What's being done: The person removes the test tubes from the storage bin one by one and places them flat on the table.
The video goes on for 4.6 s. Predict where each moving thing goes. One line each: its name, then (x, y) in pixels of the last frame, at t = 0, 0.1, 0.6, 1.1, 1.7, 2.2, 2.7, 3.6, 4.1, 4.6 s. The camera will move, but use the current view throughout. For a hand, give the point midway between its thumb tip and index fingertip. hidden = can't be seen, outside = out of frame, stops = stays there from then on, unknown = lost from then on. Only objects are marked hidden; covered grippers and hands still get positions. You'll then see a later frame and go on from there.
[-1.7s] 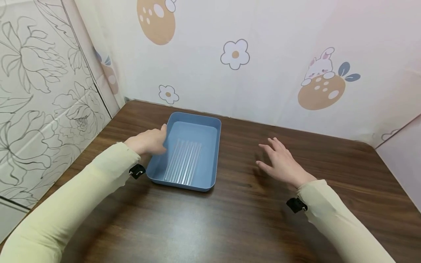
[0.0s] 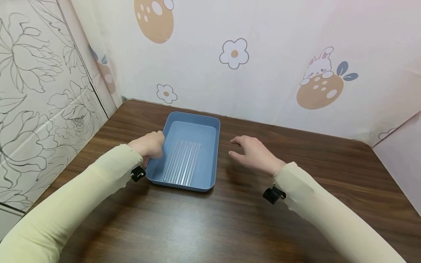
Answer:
clear test tube: (195, 164) (195, 164) (195, 164) (195, 164) (195, 164) (194, 165) (197, 165) (201, 164) (205, 157) (216, 152)
right hand: (236, 148) (234, 147) (222, 143) (209, 144) (206, 148) (205, 152) (203, 152) (206, 151) (211, 144) (221, 142)

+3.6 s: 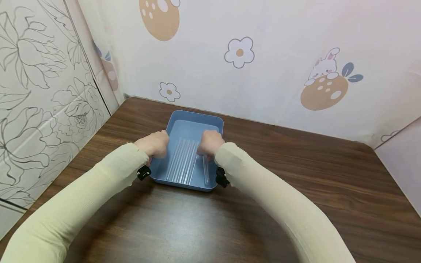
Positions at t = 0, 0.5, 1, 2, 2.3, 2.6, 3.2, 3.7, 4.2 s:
clear test tube: (205, 163) (209, 156) (220, 151) (242, 153) (245, 156) (248, 159) (250, 164) stops
right hand: (211, 151) (215, 144) (226, 141) (246, 144) (249, 146) (253, 149) (255, 155) (255, 159) (255, 159)

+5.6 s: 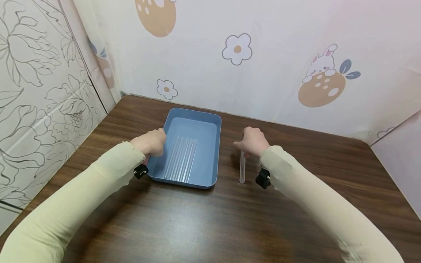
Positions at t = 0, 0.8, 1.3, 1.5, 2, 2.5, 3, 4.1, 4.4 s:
clear test tube: (191, 161) (191, 161) (191, 161) (191, 161) (191, 161) (191, 161) (192, 161) (204, 155) (209, 151)
right hand: (245, 142) (226, 135) (212, 133) (207, 136) (204, 141) (199, 147) (201, 148) (212, 137) (215, 136)

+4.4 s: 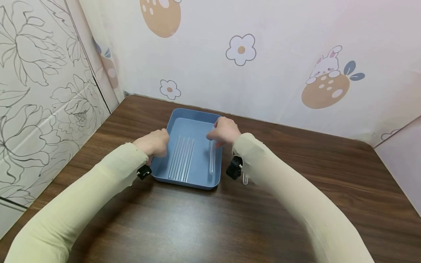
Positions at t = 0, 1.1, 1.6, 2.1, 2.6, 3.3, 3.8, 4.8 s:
clear test tube: (212, 151) (239, 155) (247, 158) (254, 161) (254, 163) (253, 164) stops
right hand: (219, 136) (244, 136) (253, 139) (260, 142) (261, 147) (260, 147) (259, 148) (249, 133)

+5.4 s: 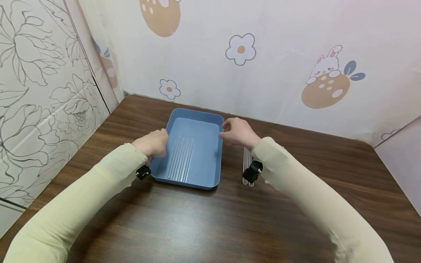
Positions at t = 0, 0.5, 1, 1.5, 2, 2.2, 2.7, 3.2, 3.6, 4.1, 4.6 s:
clear test tube: (189, 161) (189, 161) (189, 161) (189, 161) (194, 162) (195, 162) (198, 162) (202, 158) (206, 154) (214, 151) (226, 149)
right hand: (227, 132) (210, 136) (202, 140) (197, 146) (201, 149) (202, 149) (202, 150) (205, 137) (210, 134) (218, 132) (230, 130)

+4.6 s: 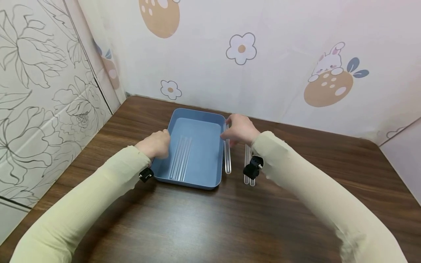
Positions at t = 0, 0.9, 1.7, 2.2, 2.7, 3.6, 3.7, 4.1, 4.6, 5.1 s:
clear test tube: (227, 149) (245, 155) (258, 160) (261, 165) stops
right hand: (231, 130) (249, 137) (263, 143) (266, 149) (266, 150) (266, 151) (266, 151) (269, 149) (265, 141) (253, 136)

